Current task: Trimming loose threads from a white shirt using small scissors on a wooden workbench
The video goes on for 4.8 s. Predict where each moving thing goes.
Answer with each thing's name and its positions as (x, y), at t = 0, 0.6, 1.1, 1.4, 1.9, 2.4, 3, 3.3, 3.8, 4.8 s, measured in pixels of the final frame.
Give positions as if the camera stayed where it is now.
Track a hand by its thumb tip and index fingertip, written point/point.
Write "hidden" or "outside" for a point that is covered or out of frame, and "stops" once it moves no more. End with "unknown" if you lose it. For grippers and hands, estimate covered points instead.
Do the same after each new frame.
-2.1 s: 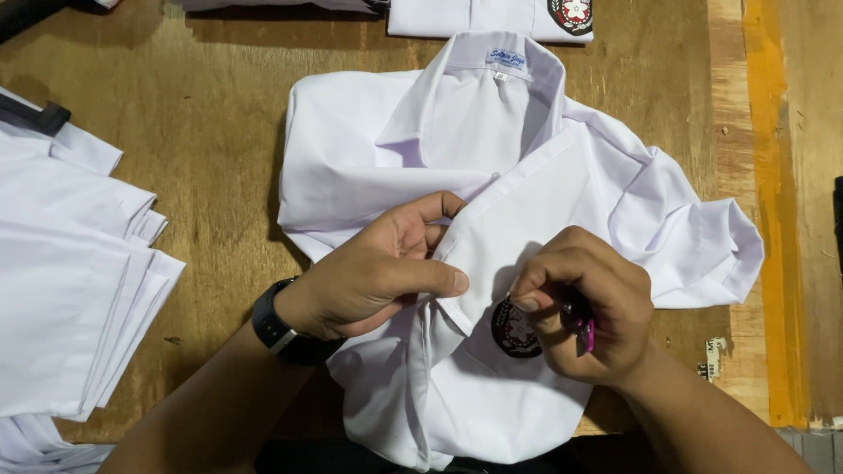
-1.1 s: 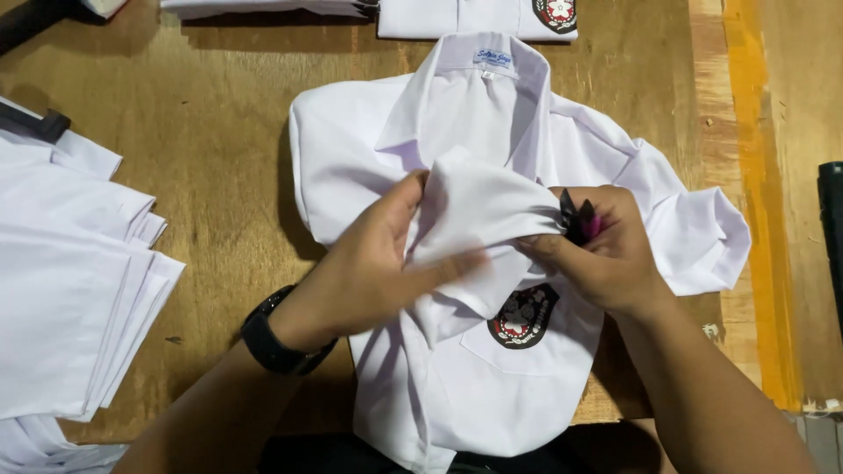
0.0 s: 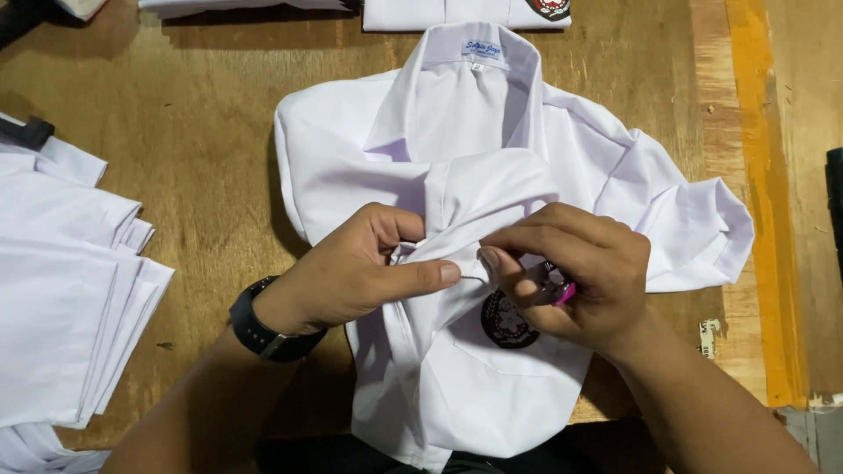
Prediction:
small pink-handled thread snips: (558, 286) (842, 134) (571, 293) (555, 270) (613, 229) (697, 147) (654, 158) (656, 164) (702, 176) (613, 291)
left hand: (459, 274)/(477, 268) (467, 303)/(481, 268) (472, 285)/(453, 201) (467, 278)/(448, 203) (471, 284)/(449, 208) (424, 221)/(439, 156) (446, 251)/(465, 214) (418, 236)/(433, 202) (421, 225)/(386, 243) (470, 265)/(461, 211)
right hand: (495, 252)/(490, 245) (776, 98)/(801, 121) (476, 293)/(482, 267) (478, 271)/(481, 262) (544, 222)/(545, 224) (635, 203)/(608, 161) (609, 225)/(562, 164) (601, 201)/(577, 165) (624, 168)/(625, 163) (508, 266)/(522, 242)

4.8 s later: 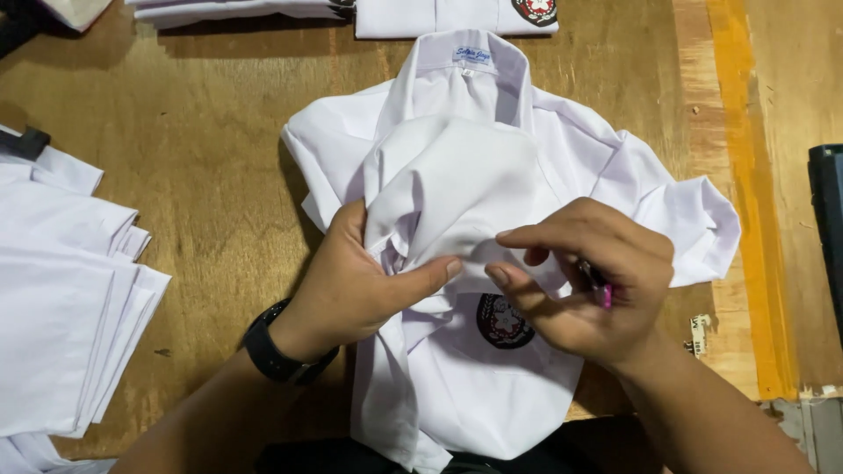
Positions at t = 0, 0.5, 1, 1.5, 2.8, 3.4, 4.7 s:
white short-sleeved shirt with badge: (474, 237) (472, 237) (470, 244) (469, 246) (473, 240) (468, 244) (496, 245)
small pink-handled thread snips: (599, 286) (572, 282) (787, 97) (574, 240) (632, 225) (720, 204) (733, 115)
left hand: (461, 264)/(452, 212) (461, 270)/(448, 249) (415, 256)/(428, 191) (370, 214)/(371, 152) (375, 185)/(362, 120) (409, 211)/(435, 186) (372, 166)/(389, 180)
right hand: (498, 265)/(511, 241) (492, 246)/(496, 237) (722, 76)/(734, 111) (556, 305)/(505, 235) (573, 203)/(565, 190) (647, 147)/(687, 110) (683, 81)/(688, 110)

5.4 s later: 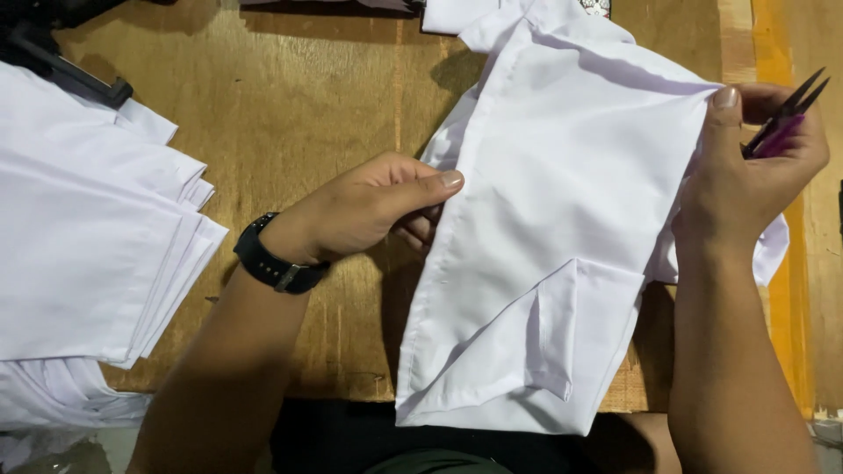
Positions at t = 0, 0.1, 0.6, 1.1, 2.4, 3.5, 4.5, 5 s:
white short-sleeved shirt with badge: (553, 217) (555, 219) (557, 215) (558, 218) (549, 233) (541, 231) stops
small pink-handled thread snips: (782, 121) (795, 132) (521, 333) (460, 323) (630, 197) (682, 222) (665, 214) (615, 306)
left hand: (464, 184)/(418, 230) (463, 207)/(439, 234) (470, 255)/(514, 174) (464, 244)/(496, 147) (460, 207)/(494, 159) (505, 218)/(495, 172) (537, 280)/(530, 196) (524, 258)/(530, 185)
right hand: (735, 93)/(743, 99) (741, 97)/(762, 93) (464, 302)/(469, 278) (470, 291)/(460, 268) (571, 187)/(584, 171) (632, 191)/(628, 170) (607, 176)/(611, 162) (540, 268)/(543, 254)

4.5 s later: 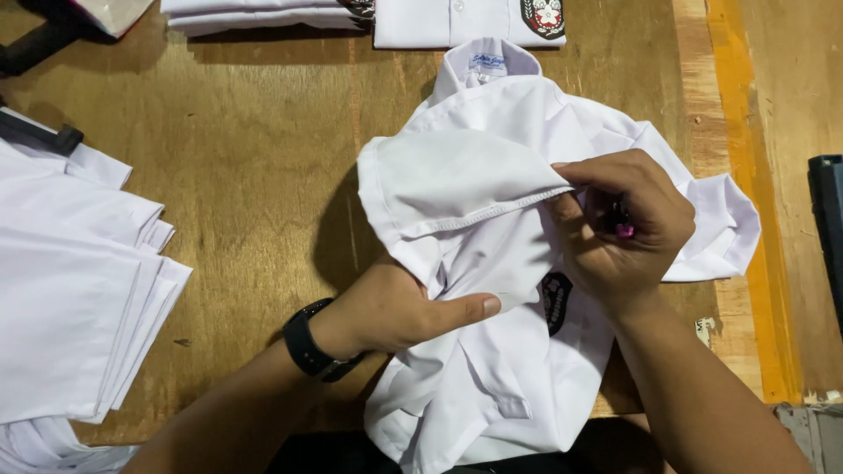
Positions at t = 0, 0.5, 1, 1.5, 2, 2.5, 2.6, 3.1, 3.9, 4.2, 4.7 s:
white short-sleeved shirt with badge: (501, 244) (497, 245) (495, 244) (498, 259) (506, 271) (514, 265) (515, 277) (508, 266) (493, 285) (498, 322) (502, 335)
small pink-handled thread snips: (620, 221) (574, 324) (587, 270) outside (585, 357) (589, 317) (742, 282) (523, 384) outside outside outside
left hand: (497, 301)/(489, 211) (479, 282)/(485, 201) (470, 269)/(481, 198) (468, 271)/(482, 221) (486, 298)/(482, 225) (483, 308)/(472, 250) (484, 295)/(475, 241) (440, 201)/(418, 152) outside (451, 442)/(445, 405) (413, 410)/(433, 441)
right hand: (559, 187)/(563, 172) (497, 290)/(500, 275) (534, 254)/(526, 252) outside (511, 300)/(520, 295) (578, 287)/(572, 301) (706, 258)/(680, 290) (492, 387)/(514, 370) (653, 450)/(653, 441) outside/(595, 471) outside/(646, 438)

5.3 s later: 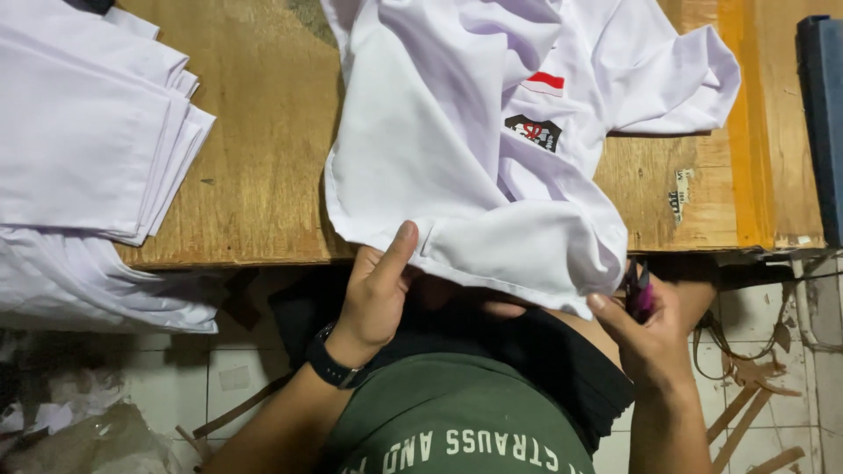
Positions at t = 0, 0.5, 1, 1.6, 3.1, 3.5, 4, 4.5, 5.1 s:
white short-sleeved shirt with badge: (481, 145) (495, 130) (563, 133) (499, 125) (467, 147) (463, 153) (446, 103) (441, 103) (447, 99)
small pink-handled thread snips: (639, 291) (620, 223) (837, 227) (838, 83) outside (807, 118) (652, 153) (577, 59) (746, 15)
left hand: (410, 226)/(410, 270) (435, 258)/(404, 273) (561, 22)/(549, 5) (464, 9)/(433, 9) (418, 17)/(378, 69) (424, 120)/(448, 107) (441, 125)/(458, 112) (443, 102)/(449, 116) (463, 111)/(469, 112)
right hand: (601, 295)/(600, 262) (580, 208)/(573, 213) (770, 194)/(752, 210) (771, 53)/(771, 114) (798, 91)/(786, 131) (735, 95)/(746, 118) (564, 122)/(582, 102) (509, 81)/(501, 86) (656, 24)/outside

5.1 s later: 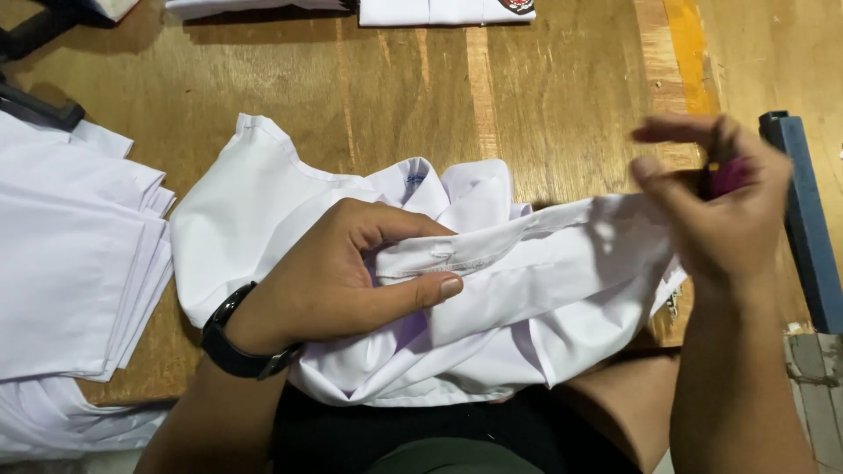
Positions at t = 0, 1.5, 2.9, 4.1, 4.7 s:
white short-sleeved shirt with badge: (441, 270) (406, 216) (391, 196) (373, 203) (373, 204)
small pink-handled thread snips: (723, 165) (595, 169) (554, 110) (492, 161) (488, 160)
left hand: (459, 288)/(464, 278) (478, 176)/(472, 167) (442, 172)/(446, 165) (440, 170)/(454, 161) (443, 171)/(455, 164)
right hand: (636, 162)/(656, 122) (494, 195)/(495, 169) (556, 97)/(492, 120) (489, 181)/(479, 142) (480, 179)/(475, 142)

